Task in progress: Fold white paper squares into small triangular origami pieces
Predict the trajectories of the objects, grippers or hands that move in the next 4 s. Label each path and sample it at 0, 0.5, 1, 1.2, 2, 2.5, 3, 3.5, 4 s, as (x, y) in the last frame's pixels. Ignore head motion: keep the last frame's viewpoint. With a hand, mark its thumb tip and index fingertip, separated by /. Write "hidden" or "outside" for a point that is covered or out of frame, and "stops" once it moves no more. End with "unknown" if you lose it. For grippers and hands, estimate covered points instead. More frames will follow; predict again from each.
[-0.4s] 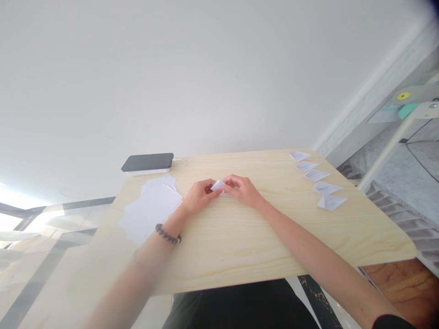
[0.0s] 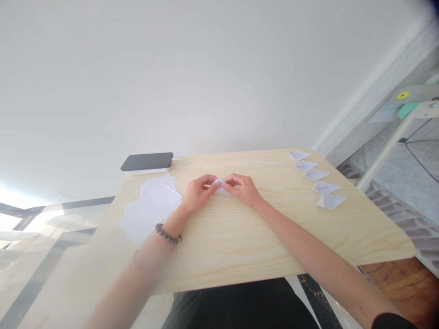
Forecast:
left hand: (220, 184)/(220, 182) (220, 183)/(220, 183) (219, 182)/(219, 183) (218, 183)/(218, 184) (220, 185)/(221, 186) (224, 192)/(223, 187) (224, 192)/(223, 191) (223, 190)/(222, 187) (221, 187)/(222, 185)

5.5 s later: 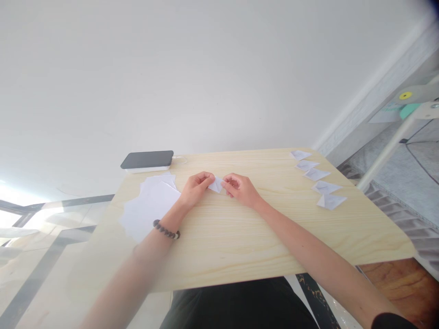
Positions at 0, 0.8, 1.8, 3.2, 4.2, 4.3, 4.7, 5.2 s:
left hand: (215, 178)/(216, 182) (220, 191)/(221, 191) (218, 181)/(218, 181) (214, 183)/(217, 178) (218, 187)/(213, 188) (217, 186)/(214, 188) (215, 188)/(215, 190) (214, 189)/(216, 187)
right hand: (223, 184)/(224, 186) (226, 183)/(224, 188) (226, 182)/(225, 182) (232, 174)/(230, 176) (232, 179)/(228, 176) (231, 181)/(225, 178) (227, 182)/(221, 176) (229, 191)/(228, 187)

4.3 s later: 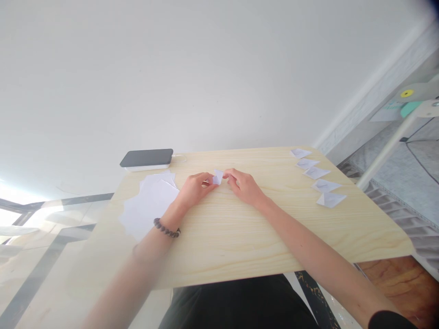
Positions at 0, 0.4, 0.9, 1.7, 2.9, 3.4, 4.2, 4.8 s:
right hand: (231, 179)/(224, 176) (227, 181)/(220, 174) (229, 189)/(228, 186) (226, 188)/(226, 187) (228, 183)/(228, 183) (228, 186)/(227, 190) (228, 188)/(228, 189) (226, 182)/(230, 183)

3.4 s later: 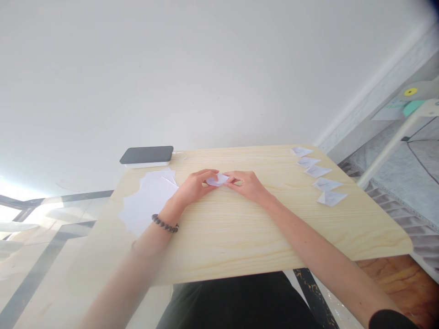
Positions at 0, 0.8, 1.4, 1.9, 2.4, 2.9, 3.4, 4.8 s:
left hand: (217, 186)/(219, 181) (217, 186)/(216, 183) (217, 179)/(214, 178) (214, 175)/(215, 170) (218, 186)/(222, 179) (218, 183)/(221, 178) (219, 182)/(221, 181) (216, 181)/(216, 181)
right hand: (228, 184)/(227, 187) (228, 185)/(229, 187) (227, 180)/(230, 181) (229, 175)/(229, 172) (230, 175)/(229, 175) (226, 183)/(221, 178) (227, 183)/(223, 184) (229, 179)/(229, 182)

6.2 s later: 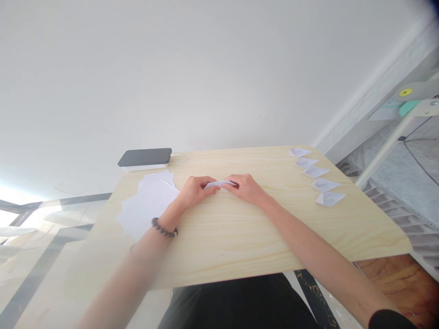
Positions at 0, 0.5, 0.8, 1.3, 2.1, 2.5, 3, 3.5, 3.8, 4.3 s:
small folded white origami paper: (221, 184) (220, 181) (220, 179) (219, 175) (219, 181) stops
left hand: (218, 188)/(219, 188) (217, 185)/(218, 187) (214, 182)/(214, 187) (210, 179)/(211, 186) (214, 183)/(214, 181) stops
right hand: (225, 187)/(225, 187) (227, 183)/(223, 183) (228, 181)/(222, 181) (232, 177)/(224, 175) (227, 184)/(223, 178) (225, 183)/(224, 184) (227, 180)/(223, 181) stops

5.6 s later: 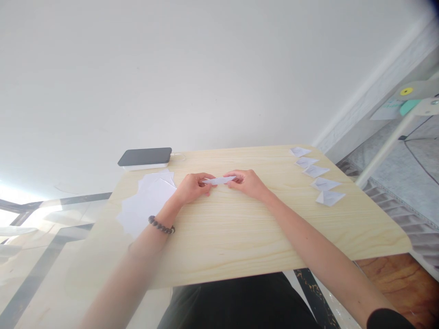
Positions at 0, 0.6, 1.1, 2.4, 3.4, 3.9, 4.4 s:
left hand: (214, 187)/(216, 181) (213, 185)/(214, 181) (212, 184)/(213, 179) (214, 185)/(217, 186) (220, 193)/(222, 186) (219, 189)/(219, 184) (210, 184)/(213, 184)
right hand: (230, 184)/(224, 179) (231, 183)/(226, 175) (229, 183)/(226, 177) (230, 184)/(226, 185) (223, 191)/(222, 186) (224, 188)/(222, 183) (232, 179)/(228, 181)

